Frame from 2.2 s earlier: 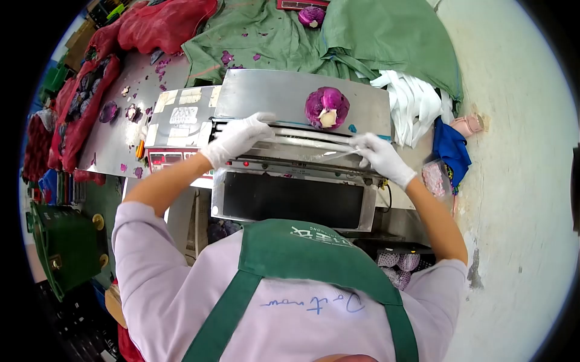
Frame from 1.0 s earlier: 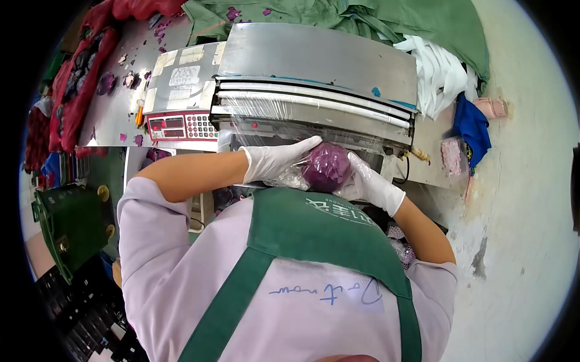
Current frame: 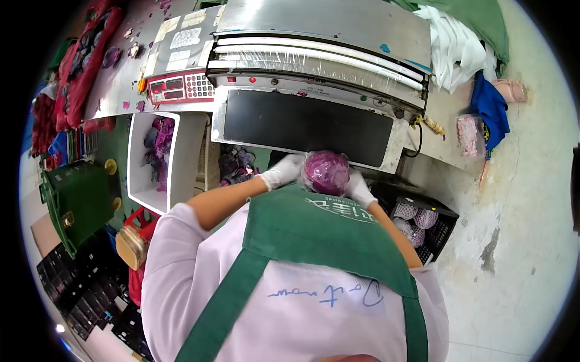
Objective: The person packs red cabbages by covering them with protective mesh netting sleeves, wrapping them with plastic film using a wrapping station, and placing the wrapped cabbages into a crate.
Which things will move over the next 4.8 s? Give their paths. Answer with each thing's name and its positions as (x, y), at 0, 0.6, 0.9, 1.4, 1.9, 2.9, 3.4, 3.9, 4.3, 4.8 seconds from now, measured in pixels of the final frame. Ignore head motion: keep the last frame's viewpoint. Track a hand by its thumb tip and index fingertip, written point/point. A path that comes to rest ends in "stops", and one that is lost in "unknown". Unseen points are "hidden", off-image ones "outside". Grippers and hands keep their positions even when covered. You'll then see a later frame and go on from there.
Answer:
red cabbage: (326, 173) (292, 212) (233, 241) (199, 261) (218, 335) hidden hidden hidden hidden hidden
clear plastic film sheet: (324, 173) (291, 211) (228, 241) (198, 263) (218, 338) hidden hidden hidden hidden hidden
left hand: (311, 163)/(313, 165) (274, 156)/(296, 186) (196, 218)/(225, 227) (171, 280)/(161, 257) (215, 343)/(212, 338) (131, 276)/(127, 271) (139, 71)/(144, 59) outside outside outside
right hand: (338, 172)/(338, 173) (305, 168)/(316, 175) (228, 191)/(231, 195) (190, 238)/(192, 243) (196, 309)/(196, 306) (231, 214)/(228, 214) (309, 170)/(301, 174) outside outside outside

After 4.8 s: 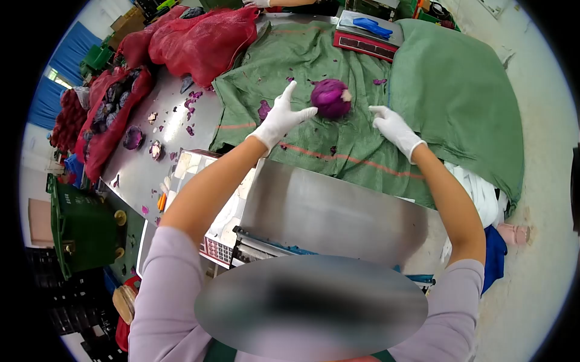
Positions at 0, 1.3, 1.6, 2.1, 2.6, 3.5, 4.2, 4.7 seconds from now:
red cabbage: (331, 99) (323, 230) (341, 243) (318, 240) (325, 237) (325, 237) (337, 211) (287, 327)
white foam mesh sleeve: hidden hidden hidden hidden (468, 267) (379, 351) (336, 192) (291, 334)
left hand: (315, 113)/(296, 85) (299, 209)/(310, 196) (334, 231)/(338, 196) (323, 230)/(314, 194) (338, 306)/(341, 273) (310, 350)/(316, 341) (297, 219)/(298, 211) (253, 281)/(285, 287)
right hand: (376, 123)/(370, 107) (326, 231)/(333, 203) (366, 253)/(378, 217) (456, 233)/(454, 226) (472, 295)/(479, 291) (349, 344)/(348, 341) (361, 201)/(345, 200) outside/(311, 361)

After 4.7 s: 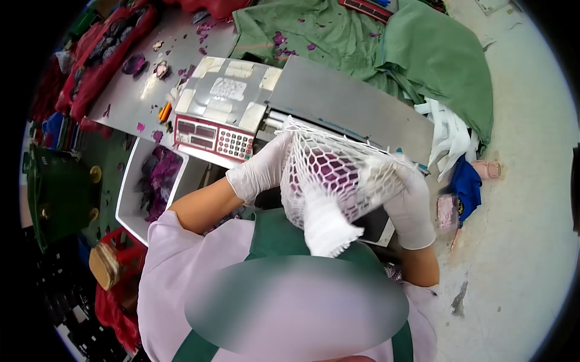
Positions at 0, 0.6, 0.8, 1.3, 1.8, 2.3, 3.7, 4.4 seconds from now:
red cabbage: (322, 184) (322, 214) (350, 194) (370, 108) (366, 113) (361, 109) (338, 209) (346, 222)
white foam mesh sleeve: (330, 184) (318, 208) (351, 188) (369, 114) (365, 119) (360, 113) (338, 209) (346, 222)
clear plastic film sheet: hidden hidden hidden hidden hidden (344, 157) (335, 195) (338, 222)
left hand: (297, 125)/(322, 135) (293, 153)/(315, 150) (309, 120)/(314, 94) (358, 75)/(365, 78) (365, 81)/(366, 84) (273, 125)/(306, 121) (328, 179)/(343, 203) (263, 181)/(273, 190)
right hand: (393, 164)/(376, 167) (361, 189)/(337, 191) (391, 164)/(366, 156) (395, 82)/(383, 81) (392, 100)/(376, 98) (408, 179)/(400, 172) (361, 212)/(344, 201) (398, 232)/(390, 239)

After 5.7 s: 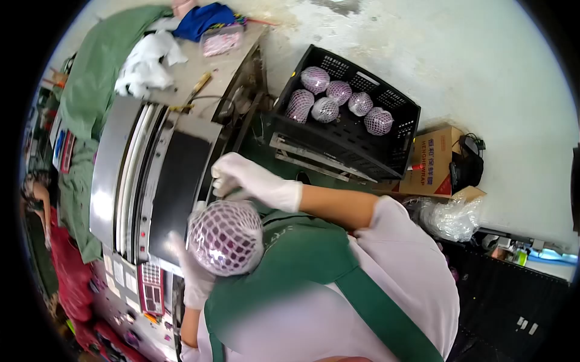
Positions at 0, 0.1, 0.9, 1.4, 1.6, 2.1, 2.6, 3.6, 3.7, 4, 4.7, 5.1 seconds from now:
red cabbage: (226, 237) (254, 202) (347, 122) (339, 122) (339, 122) (339, 122) hidden hidden hidden hidden hidden hidden
red cabbage: (95, 160) (95, 160) (95, 160) (95, 160) (97, 159) (81, 163) (81, 173) (94, 173) stops
white foam mesh sleeve: (226, 237) (254, 202) (347, 122) (339, 122) (339, 122) (339, 122) hidden hidden hidden hidden hidden hidden
white foam mesh sleeve: hidden hidden hidden hidden hidden hidden hidden (112, 89) (112, 88) (75, 92) (59, 218) (57, 219)
clear plastic film sheet: (226, 235) (254, 202) (347, 122) (339, 122) (339, 122) (339, 122) hidden hidden hidden hidden hidden hidden
left hand: (168, 230)/(203, 205) (208, 184)/(245, 175) (239, 145)/(241, 148) (80, 176)/(67, 178) (90, 154)/(87, 163) (67, 162)/(77, 161) (83, 171)/(64, 173) (94, 174)/(74, 173) (91, 179)/(73, 177) (79, 184)/(68, 185) (81, 184)/(82, 181) (77, 196)/(80, 193)
right hand: (219, 170)/(213, 174) (272, 151)/(260, 159) (356, 117)/(352, 117) (219, 106)/(219, 104) (211, 109)/(210, 111) (213, 114)/(214, 119) (162, 65)/(161, 64) (129, 82)/(127, 74) (128, 77)/(128, 72) (93, 69)/(96, 68) (90, 159)/(97, 171) (104, 176)/(104, 173)

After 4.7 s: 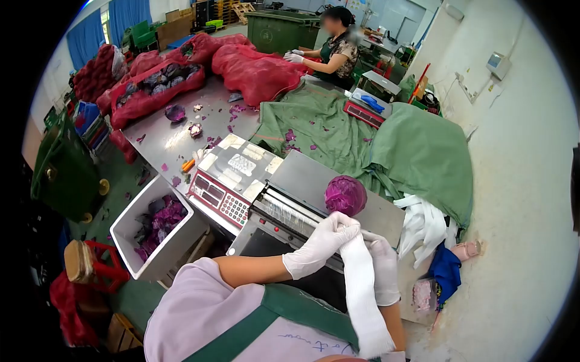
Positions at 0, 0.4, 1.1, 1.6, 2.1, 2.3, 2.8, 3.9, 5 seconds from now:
white foam mesh sleeve: (362, 290) (361, 278) (350, 179) (394, 181) (396, 197) (396, 197) (396, 197) (396, 197) (342, 201)
left hand: (358, 229)/(358, 224) (349, 219)/(349, 220) (323, 162)/(311, 164) (350, 214)/(355, 200) (341, 200)/(353, 182) (338, 194)/(348, 180) (330, 182)/(337, 174) (275, 129)/(273, 123) (327, 179)/(324, 184)
right hand: (374, 243)/(359, 238) (353, 248)/(354, 245) (375, 173)/(372, 181) (413, 187)/(405, 184) (355, 213)/(368, 180) (347, 208)/(361, 177) (342, 198)/(355, 170) (349, 205)/(360, 176) (371, 198)/(367, 204)

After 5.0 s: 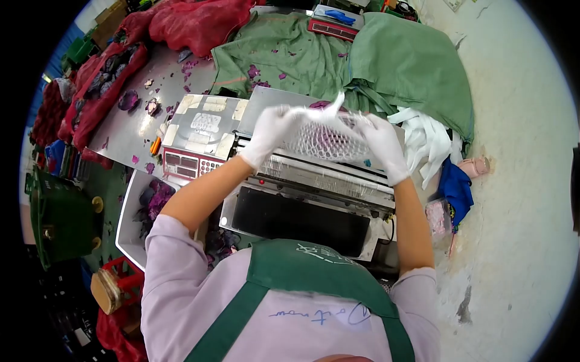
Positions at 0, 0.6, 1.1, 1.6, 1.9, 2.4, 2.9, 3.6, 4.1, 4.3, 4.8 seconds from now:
red cabbage: (325, 125) (324, 148) (300, 223) (346, 213) (358, 154) (335, 126) (333, 128) (333, 128) (328, 167) (314, 223) (314, 229)
white foam mesh sleeve: (326, 134) (329, 145) (301, 219) (341, 200) (355, 147) (335, 126) (333, 129) (333, 129) (328, 167) (314, 222) (314, 229)
clear plastic film sheet: hidden hidden hidden hidden hidden hidden (316, 179) (333, 122) (317, 168) (304, 209) (304, 228)
left hand: (301, 112)/(300, 118) (305, 112)/(322, 125) (292, 167)/(314, 176) (310, 191)/(320, 174) (278, 97)/(281, 78) (324, 92)/(337, 110) (241, 142)/(256, 135) (291, 96)/(287, 64) (320, 140)/(322, 169) (307, 188)/(324, 225) (254, 231)/(259, 236)
right hand: (361, 123)/(359, 130) (364, 116)/(355, 117) (340, 195)/(336, 193) (362, 197)/(340, 185) (386, 139)/(362, 128) (359, 108)/(343, 109) (388, 170)/(377, 155) (401, 113)/(396, 99) (344, 181)/(340, 165) (338, 220)/(323, 208) (347, 256)/(344, 250)

